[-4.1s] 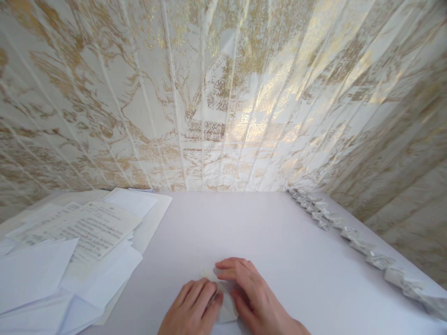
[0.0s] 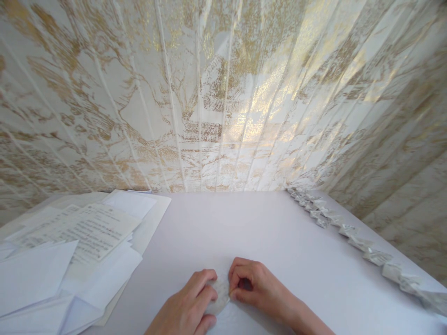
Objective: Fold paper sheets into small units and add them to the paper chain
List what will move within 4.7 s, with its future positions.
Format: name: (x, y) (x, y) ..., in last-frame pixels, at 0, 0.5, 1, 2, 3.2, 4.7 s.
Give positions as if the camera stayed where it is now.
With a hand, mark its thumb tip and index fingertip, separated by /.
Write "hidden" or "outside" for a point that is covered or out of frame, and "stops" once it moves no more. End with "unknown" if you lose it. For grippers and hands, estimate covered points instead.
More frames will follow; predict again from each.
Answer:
left hand: (199, 316)/(216, 308) (201, 315)/(217, 308) (205, 311)/(217, 307) (195, 333)/(215, 311) (198, 325)/(215, 303) (199, 324)/(217, 299)
right hand: (235, 297)/(234, 300) (236, 296)/(235, 299) (235, 297)/(234, 299) (231, 316)/(221, 308) (242, 309)/(223, 304) (243, 307)/(224, 304)

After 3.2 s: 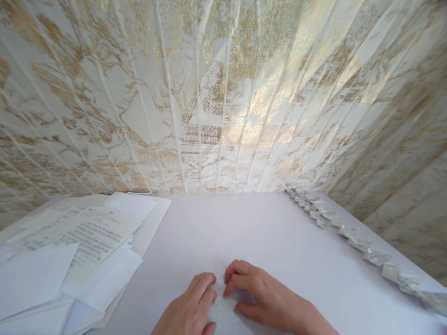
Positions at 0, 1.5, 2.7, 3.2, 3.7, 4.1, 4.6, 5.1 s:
left hand: (198, 327)/(215, 305) (200, 327)/(217, 301) (206, 324)/(222, 300) (206, 309)/(214, 311) (207, 298)/(204, 306) (205, 296)/(204, 298) (198, 305)/(205, 300) (186, 311)/(211, 278)
right hand: (242, 310)/(223, 306) (243, 309)/(224, 306) (246, 296)/(240, 300) (238, 309)/(229, 301) (226, 297)/(227, 300) (225, 298)/(224, 295) (217, 304)/(219, 288) (248, 301)/(232, 290)

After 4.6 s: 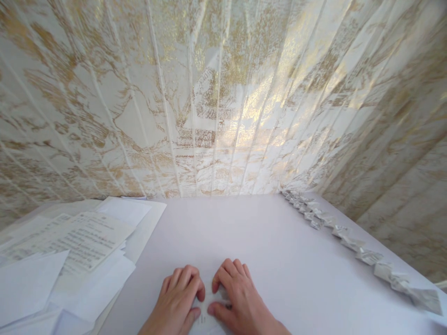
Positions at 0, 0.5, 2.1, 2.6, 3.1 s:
small folded printed paper: (208, 307) (214, 305) (215, 299) (212, 291) (212, 293)
left hand: (193, 311)/(200, 306) (180, 318)/(206, 283) (191, 315)/(203, 310) (196, 302)/(193, 309) (196, 299)/(194, 306)
right hand: (213, 309)/(215, 293) (244, 306)/(227, 295) (237, 312)/(224, 299) (228, 301)/(231, 305) (228, 291)/(232, 293)

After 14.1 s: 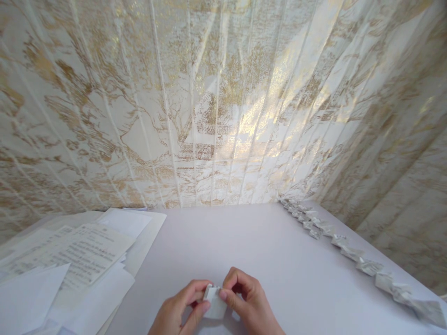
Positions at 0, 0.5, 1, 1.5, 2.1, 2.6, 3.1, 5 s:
left hand: (208, 300)/(211, 298) (198, 311)/(209, 308) (195, 306)/(199, 317) (202, 300)/(199, 308) (202, 308)/(201, 311) (200, 296)/(200, 304) (202, 297)/(211, 280) (202, 304)/(208, 299)
right hand: (218, 290)/(227, 299) (240, 309)/(215, 303) (223, 306)/(219, 315) (223, 290)/(222, 297) (215, 304)/(216, 307) (218, 294)/(222, 298) (213, 297)/(221, 291) (222, 295)/(225, 309)

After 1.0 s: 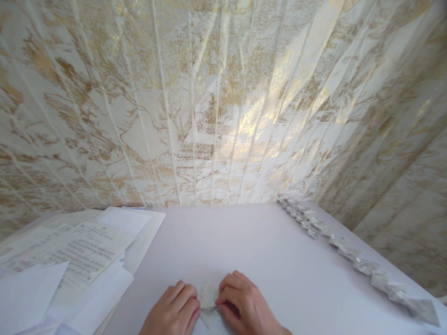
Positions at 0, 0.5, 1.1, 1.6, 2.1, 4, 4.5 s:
small folded printed paper: (208, 300) (210, 303) (208, 307) (210, 306) (211, 304) (219, 299) (211, 298)
left hand: (194, 304)/(198, 315) (200, 298)/(198, 306) (201, 306)/(199, 309) (199, 294)/(199, 302) (201, 295)/(209, 278) (201, 302)/(207, 297) (199, 307)/(198, 312)
right hand: (221, 304)/(218, 312) (222, 288)/(221, 295) (214, 302)/(215, 305) (217, 293)/(220, 296) (212, 295)/(219, 290) (221, 293)/(223, 307) (218, 305)/(219, 309)

